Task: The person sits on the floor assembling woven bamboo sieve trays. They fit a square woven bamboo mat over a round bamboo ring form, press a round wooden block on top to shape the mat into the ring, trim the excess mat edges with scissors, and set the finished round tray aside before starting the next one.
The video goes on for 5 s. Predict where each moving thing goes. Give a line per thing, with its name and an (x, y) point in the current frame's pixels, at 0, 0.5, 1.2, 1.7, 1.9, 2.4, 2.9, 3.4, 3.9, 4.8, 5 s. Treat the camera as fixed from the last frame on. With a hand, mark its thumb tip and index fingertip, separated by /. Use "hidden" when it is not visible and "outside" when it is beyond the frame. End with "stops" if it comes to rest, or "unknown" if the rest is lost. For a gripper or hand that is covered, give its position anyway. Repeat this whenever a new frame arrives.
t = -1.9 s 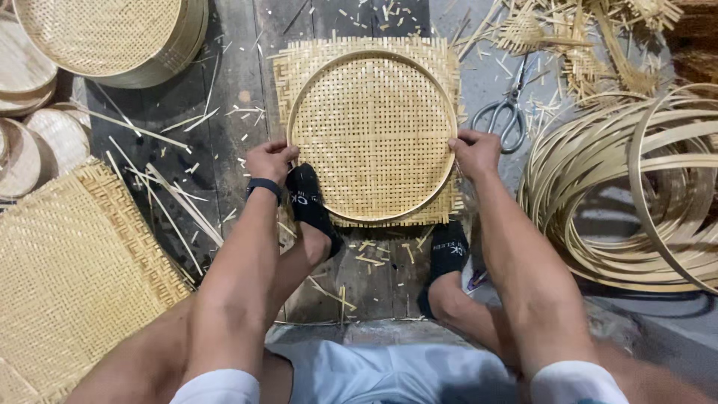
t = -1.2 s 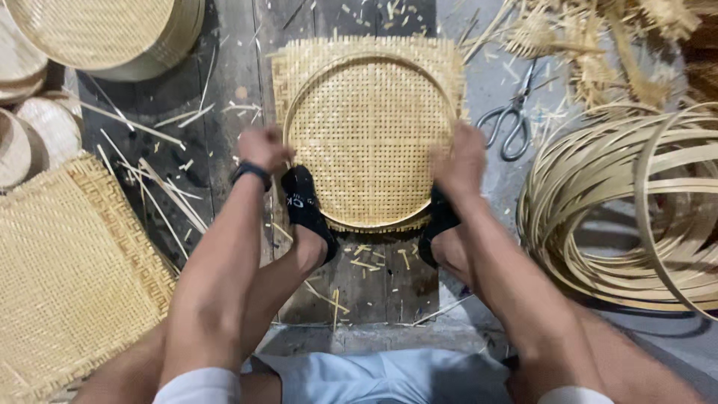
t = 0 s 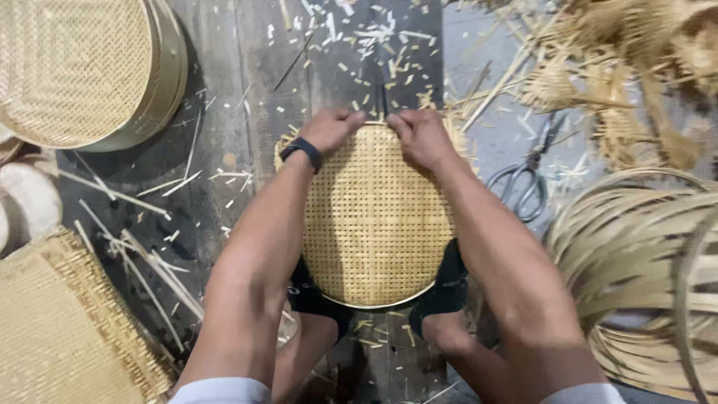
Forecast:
round bamboo hoop rim: (371, 213) (375, 217) (366, 219) (368, 219) (368, 220) (373, 243) (366, 214) (379, 220) (374, 233) (368, 238) (365, 239)
woven bamboo mat (tray base): (371, 213) (375, 216) (365, 219) (367, 218) (368, 217) (373, 243) (366, 214) (379, 223) (376, 236) (368, 241) (366, 241)
round wooden block: hidden hidden hidden hidden hidden hidden hidden (379, 216) (373, 229) (366, 235) (363, 236)
left hand: (362, 117)/(354, 125) (362, 120)/(356, 130) (304, 137)/(298, 153) (288, 147)/(290, 176) (282, 155)/(278, 162) (242, 203)/(243, 205) (263, 181)/(283, 182) (266, 189)/(283, 188) (350, 238)/(296, 224) (350, 215)/(326, 174) (418, 231)/(377, 189)
right hand: (391, 121)/(394, 128) (447, 148)/(444, 169) (444, 150)/(436, 170) (445, 144)/(439, 170) (466, 154)/(471, 159) (498, 265)/(514, 258) (472, 162)/(450, 173) (480, 189)/(459, 190) (385, 210)/(387, 173) (494, 193)/(524, 191) (492, 193)/(515, 198)

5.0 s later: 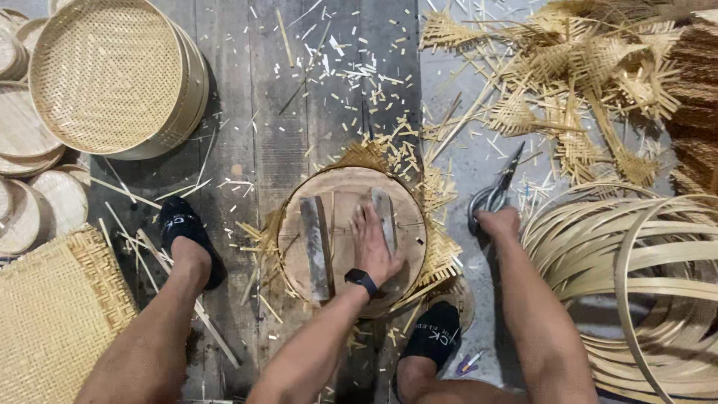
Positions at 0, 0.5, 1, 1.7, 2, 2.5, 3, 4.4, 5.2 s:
large metal scissors: (497, 191) (440, 241) (443, 224) (442, 214) (456, 228) (448, 222) (435, 210) (440, 227) (441, 221)
left hand: (403, 238)/(365, 199) (391, 266)/(384, 214) (391, 266)/(387, 214) (381, 281)/(394, 230) (365, 288)/(392, 243) (358, 270)/(391, 244) (355, 293)/(383, 259) (362, 192)/(311, 223) (392, 219)/(325, 215)
right hand: (475, 210)/(497, 214) (443, 259)/(463, 248) (453, 234)/(467, 228) (443, 227)/(465, 213) (450, 230)/(467, 218) (442, 229)/(451, 224) (451, 230)/(459, 212) (451, 241)/(467, 218) (447, 233)/(462, 218)

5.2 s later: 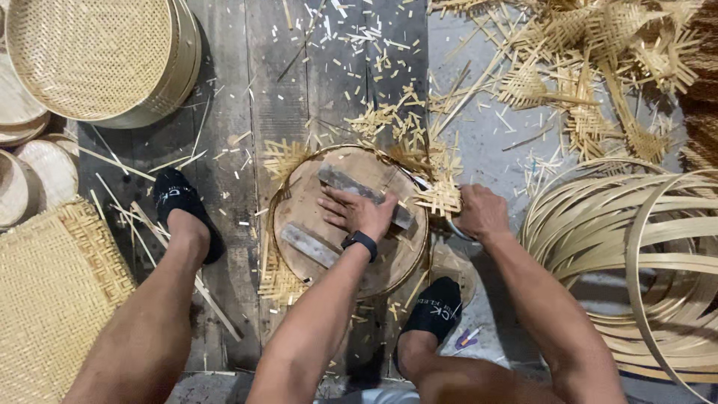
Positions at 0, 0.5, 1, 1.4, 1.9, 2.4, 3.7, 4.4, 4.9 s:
left hand: (393, 194)/(324, 190) (398, 213)/(333, 191) (400, 227)/(340, 188) (397, 246)/(353, 190) (392, 259)/(366, 195) (382, 266)/(380, 203) (364, 255)/(388, 230) (348, 182)/(332, 168) (341, 170)/(327, 160)

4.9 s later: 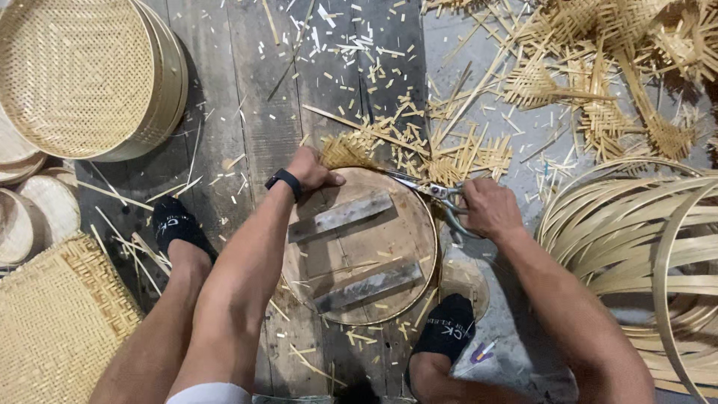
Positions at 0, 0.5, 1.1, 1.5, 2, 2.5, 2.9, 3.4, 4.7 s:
round bamboo hoop rim: (358, 246) (360, 243) (360, 243) (362, 243) (359, 241) (354, 230) (354, 232) (355, 236) (356, 242)
round wooden block: (358, 246) (360, 243) (360, 243) (362, 243) (359, 241) (354, 230) (354, 232) (355, 236) (356, 242)
large metal scissors: (439, 194) (427, 184) (421, 177) (419, 178) (405, 167) (432, 194) (443, 202) (443, 203) (515, 166)
left hand: (341, 181)/(326, 171) (344, 179)/(337, 164) (343, 182)/(338, 159) (344, 186)/(336, 165) (350, 195)/(286, 226) (410, 206)/(340, 201) (419, 220)/(347, 206) (421, 238)/(354, 209) (354, 154)/(346, 157)
right hand: (458, 211)/(467, 193) (452, 198)/(458, 180) (442, 194)/(454, 174) (446, 188)/(451, 174) (429, 170)/(427, 154) (447, 214)/(466, 194) (454, 220)/(471, 199) (462, 212)/(464, 197) (467, 206)/(475, 208)

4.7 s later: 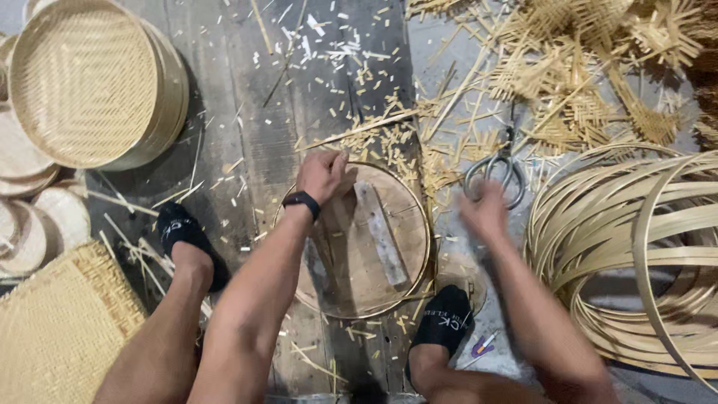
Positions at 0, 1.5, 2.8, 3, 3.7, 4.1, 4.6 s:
round bamboo hoop rim: (352, 239) (354, 215) (349, 221) (328, 218) (252, 173) (277, 174) (329, 197)
woven bamboo mat (tray base): hidden hidden hidden hidden (255, 174) (279, 175) (329, 198)
round wooden block: (352, 239) (351, 217) (351, 224) (334, 221) (421, 266) (423, 259) (374, 219)
left hand: (346, 153)/(339, 157) (286, 221)/(280, 223) (301, 260)/(291, 267) (295, 257)/(281, 247) (174, 190)/(178, 182) (140, 156)/(182, 171) (223, 172)/(255, 184)
right hand: (461, 200)/(470, 203) (433, 227)/(433, 223) (317, 244)/(336, 216) (322, 218)/(337, 196) (456, 250)/(427, 227) (462, 237)/(429, 220) (442, 235)/(422, 222)

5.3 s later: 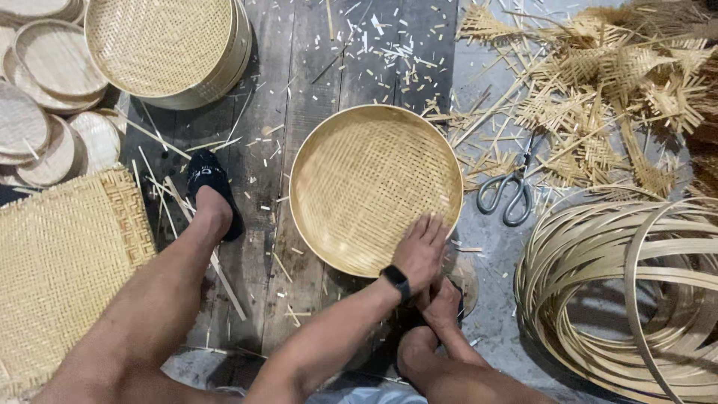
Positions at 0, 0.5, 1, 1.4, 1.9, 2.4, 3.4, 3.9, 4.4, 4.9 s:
round bamboo hoop rim: (376, 191) (375, 149) (137, 3) (151, 10) (156, 12) (144, 5) stops
woven bamboo mat (tray base): (376, 192) (375, 150) (136, 4) (151, 11) (155, 13) (145, 8) stops
square woven bamboo mat: (62, 273) (62, 273) (62, 273) (62, 273) (62, 273) (62, 273) (63, 280) (64, 281) outside (391, 193)
left hand: (448, 251)/(446, 223) (325, 224)/(343, 211) (201, 86)/(201, 76) (205, 88)/(207, 80) (206, 94)/(212, 72) (165, 166)/(150, 138) (180, 287)/(134, 281) (183, 291)/(126, 286) outside (343, 274)/(364, 251)
right hand: (420, 283)/(426, 279) (428, 267)/(432, 275) (435, 265)/(434, 269) (433, 256)/(432, 259) (436, 256)/(435, 258) (435, 265)/(435, 264) (430, 246)/(432, 245) (425, 240)/(428, 239) (434, 242)/(439, 243) (496, 209)/(467, 204)

